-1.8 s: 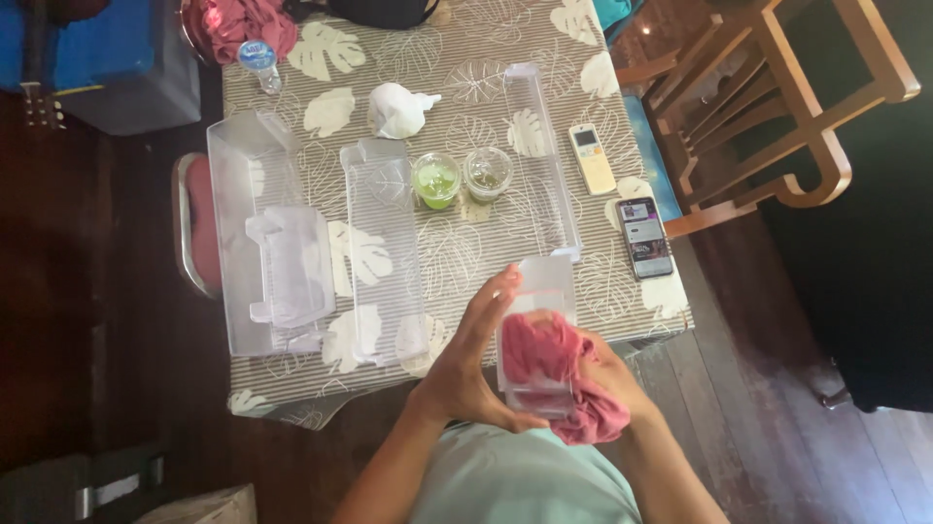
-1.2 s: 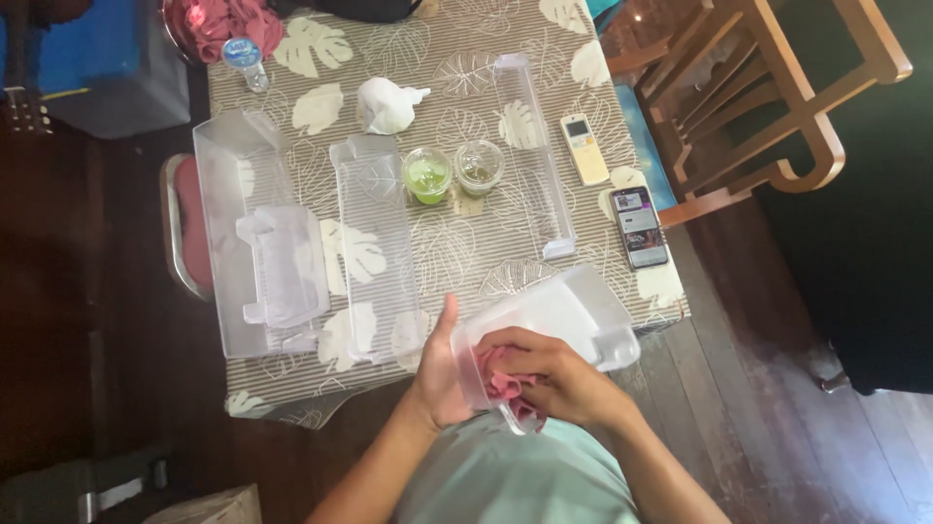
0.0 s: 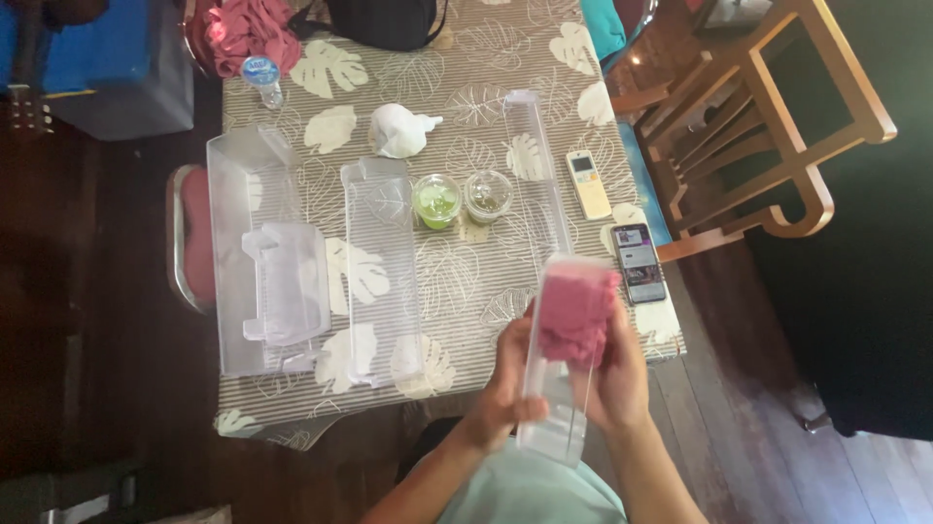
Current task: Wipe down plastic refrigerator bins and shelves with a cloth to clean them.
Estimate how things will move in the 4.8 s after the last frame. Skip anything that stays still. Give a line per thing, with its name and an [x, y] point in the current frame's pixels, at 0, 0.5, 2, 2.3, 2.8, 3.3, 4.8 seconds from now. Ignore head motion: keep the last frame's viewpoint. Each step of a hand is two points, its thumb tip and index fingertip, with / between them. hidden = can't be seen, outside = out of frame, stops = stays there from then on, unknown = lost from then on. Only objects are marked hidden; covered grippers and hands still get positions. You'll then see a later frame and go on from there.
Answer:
pink cleaning cloth: [574, 313] [559, 355] [538, 329] [517, 385] [504, 327] [503, 386] [567, 278]
short clear plastic fridge bin: [566, 360] [555, 368] [548, 383] [502, 350] [516, 370] [482, 335] [527, 360]
left hand: [541, 404]/[534, 314] [544, 406]/[539, 293] [483, 328]/[525, 268] [432, 317]/[493, 254] [448, 325]/[491, 271] [431, 284]/[457, 256] [491, 345]/[508, 367]
right hand: [602, 312]/[582, 273] [552, 381]/[565, 325] [542, 341]/[535, 304] [534, 410]/[533, 373] [511, 354]/[507, 314] [491, 419]/[491, 355] [559, 286]/[576, 291]

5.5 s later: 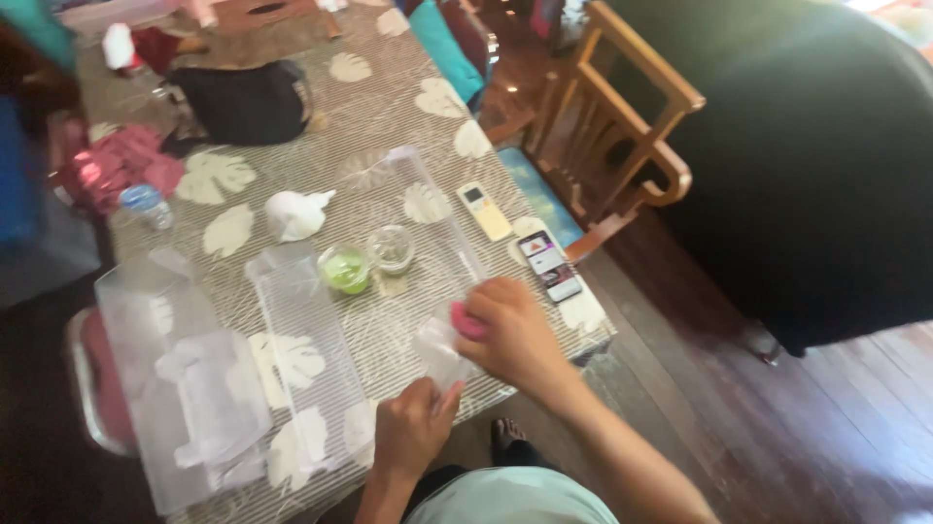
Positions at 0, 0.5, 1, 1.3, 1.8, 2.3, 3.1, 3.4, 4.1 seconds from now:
pink cleaning cloth: [468, 320] [458, 342] [487, 341] [491, 337] [491, 357] [465, 398] [493, 387] [451, 351] [523, 371]
short clear plastic fridge bin: [445, 354] [428, 370] [429, 379] [442, 372] [411, 346] [398, 342] [397, 364] [447, 382] [459, 377]
left hand: [461, 390]/[433, 408] [455, 407]/[430, 409] [454, 412]/[447, 395] [441, 419]/[435, 409] [392, 376]/[384, 349] [362, 341]/[374, 317] [324, 357]/[378, 293] [408, 387]/[420, 325] [462, 446]/[437, 351]
right hand: [461, 329]/[482, 324] [463, 353]/[452, 324] [507, 347]/[484, 323] [490, 334]/[472, 314] [503, 340]/[491, 314] [481, 398]/[476, 369] [492, 355]/[483, 340] [461, 324]/[441, 314] [494, 392]/[488, 361]

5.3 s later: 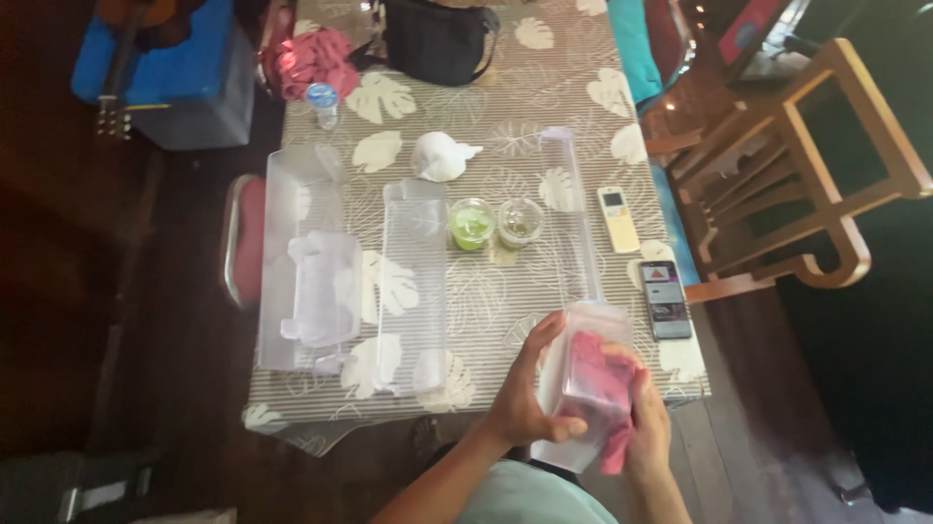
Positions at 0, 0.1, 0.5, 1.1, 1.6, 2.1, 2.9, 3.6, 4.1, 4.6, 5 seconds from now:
pink cleaning cloth: [601, 390] [592, 396] [534, 390] [531, 359] [519, 419] [547, 401] [537, 340] [561, 335] [590, 351] [574, 359] [610, 383]
short clear plastic fridge bin: [582, 386] [578, 388] [540, 391] [524, 392] [521, 360] [540, 361] [520, 379] [525, 372] [520, 379] [503, 346] [516, 341]
left hand: [577, 425]/[556, 317] [570, 408]/[559, 307] [512, 339]/[560, 344] [478, 328]/[531, 320] [482, 308]/[538, 306] [522, 304]/[549, 303] [482, 313]/[536, 326] [486, 318]/[527, 315] [465, 314]/[488, 292] [478, 339]/[477, 288] [521, 373]/[485, 301]
right hand: [649, 374]/[605, 356] [631, 381]/[584, 364] [547, 386]/[545, 354] [534, 397]/[536, 357] [535, 423]/[512, 403] [562, 401]/[541, 395] [543, 361]/[532, 335] [576, 345]/[571, 314] [565, 369]/[579, 315] [555, 380]/[571, 332] [608, 394]/[630, 320]

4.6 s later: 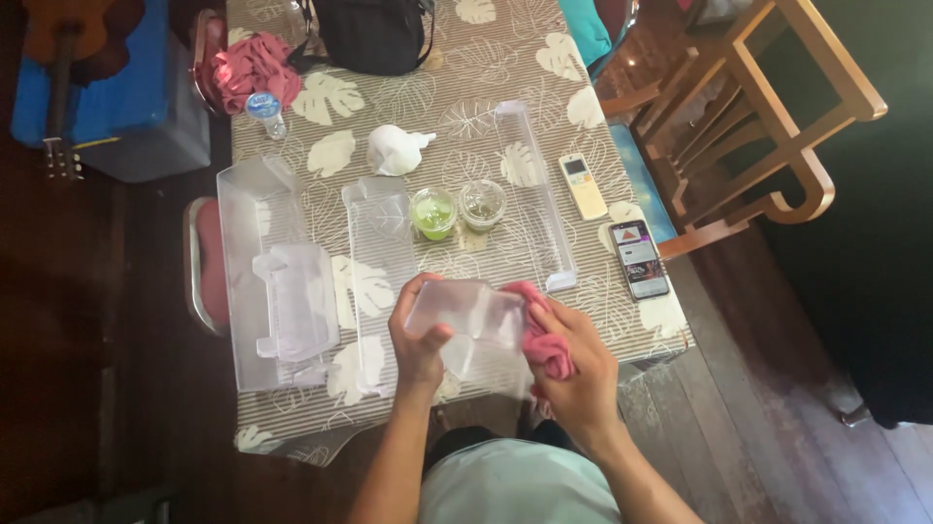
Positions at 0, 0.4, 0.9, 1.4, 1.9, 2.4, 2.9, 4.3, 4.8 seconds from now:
pink cleaning cloth: [542, 335] [577, 353] [604, 368] [592, 325] [574, 359] [577, 364] [577, 383] [531, 390] [555, 330]
short clear plastic fridge bin: [471, 332] [481, 326] [489, 334] [518, 336] [552, 328] [585, 321] [586, 322] [546, 336] [538, 346]
left hand: [441, 330]/[440, 278] [488, 358]/[447, 290] [521, 362]/[458, 304] [543, 367]/[485, 307] [561, 367]/[506, 314] [608, 389]/[558, 283] [602, 397]/[558, 296] [533, 390]/[495, 323] [506, 370]/[482, 314]
right hand: [527, 358]/[534, 308] [577, 365]/[590, 287] [607, 367]/[583, 327] [588, 316]/[584, 290] [602, 326]/[572, 304] [592, 352]/[581, 315] [580, 370]/[564, 342] [527, 413]/[508, 381] [557, 358]/[552, 340]

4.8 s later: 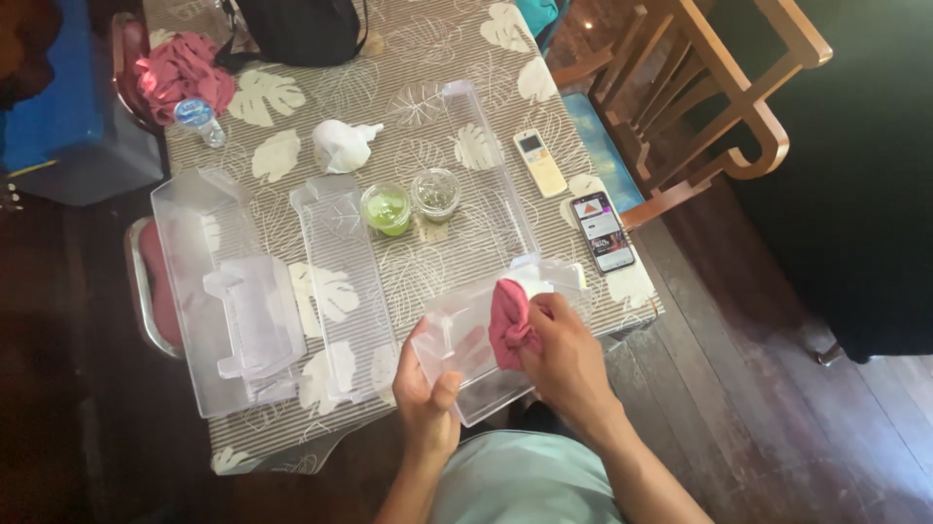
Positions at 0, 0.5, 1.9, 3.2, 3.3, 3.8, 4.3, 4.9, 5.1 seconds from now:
pink cleaning cloth: [510, 323] [497, 355] [547, 228] [529, 351] [526, 351] [521, 384] [481, 389] [483, 330] [498, 311]
short clear plastic fridge bin: [493, 342] [464, 340] [508, 344] [511, 362] [510, 365] [499, 357] [465, 332] [490, 362] [510, 372]
left hand: [458, 373]/[436, 314] [418, 340]/[409, 297] [447, 325]/[473, 347] [489, 362]/[475, 284] [503, 381]/[479, 277] [483, 356]/[496, 288] [431, 302]/[474, 276] [452, 324]/[498, 314] [465, 329]/[507, 314]
right hand: [514, 351]/[508, 333] [505, 386]/[484, 354] [539, 253]/[542, 233] [531, 359]/[516, 315] [542, 342]/[509, 318] [519, 382]/[506, 372] [492, 413]/[476, 380] [489, 373]/[488, 314] [494, 342]/[493, 306]

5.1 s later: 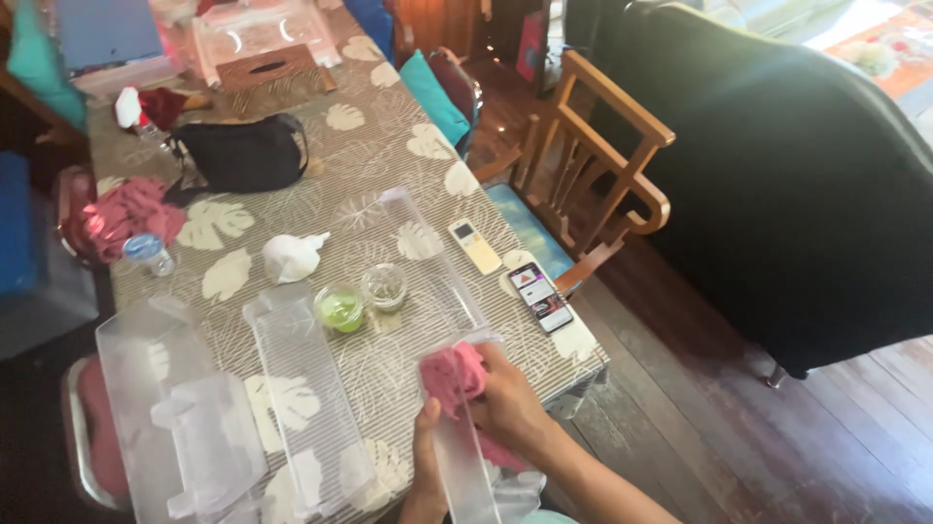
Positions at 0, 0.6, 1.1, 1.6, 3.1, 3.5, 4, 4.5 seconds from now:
pink cleaning cloth: [453, 378] [470, 404] [439, 469] [443, 455] [468, 385] [474, 396] [323, 336] outside
short clear plastic fridge bin: [474, 437] [476, 431] [421, 420] [421, 396] [401, 381] stops
long clear plastic fridge shelf: [308, 397] [308, 397] [308, 397] [308, 397] [297, 399] [271, 396] [331, 421] [259, 432]
left hand: [427, 404]/[465, 383] [439, 396]/[467, 377] [391, 386]/[440, 367] [402, 410]/[417, 399] [366, 437]/[365, 441] [326, 469]/[330, 468] outside/[373, 521] outside
right hand: [454, 409]/[448, 375] [468, 382]/[459, 369] outside/[418, 462] [454, 478]/[449, 457] [451, 404]/[460, 376] [488, 362]/[470, 363] [319, 330]/[319, 329] outside

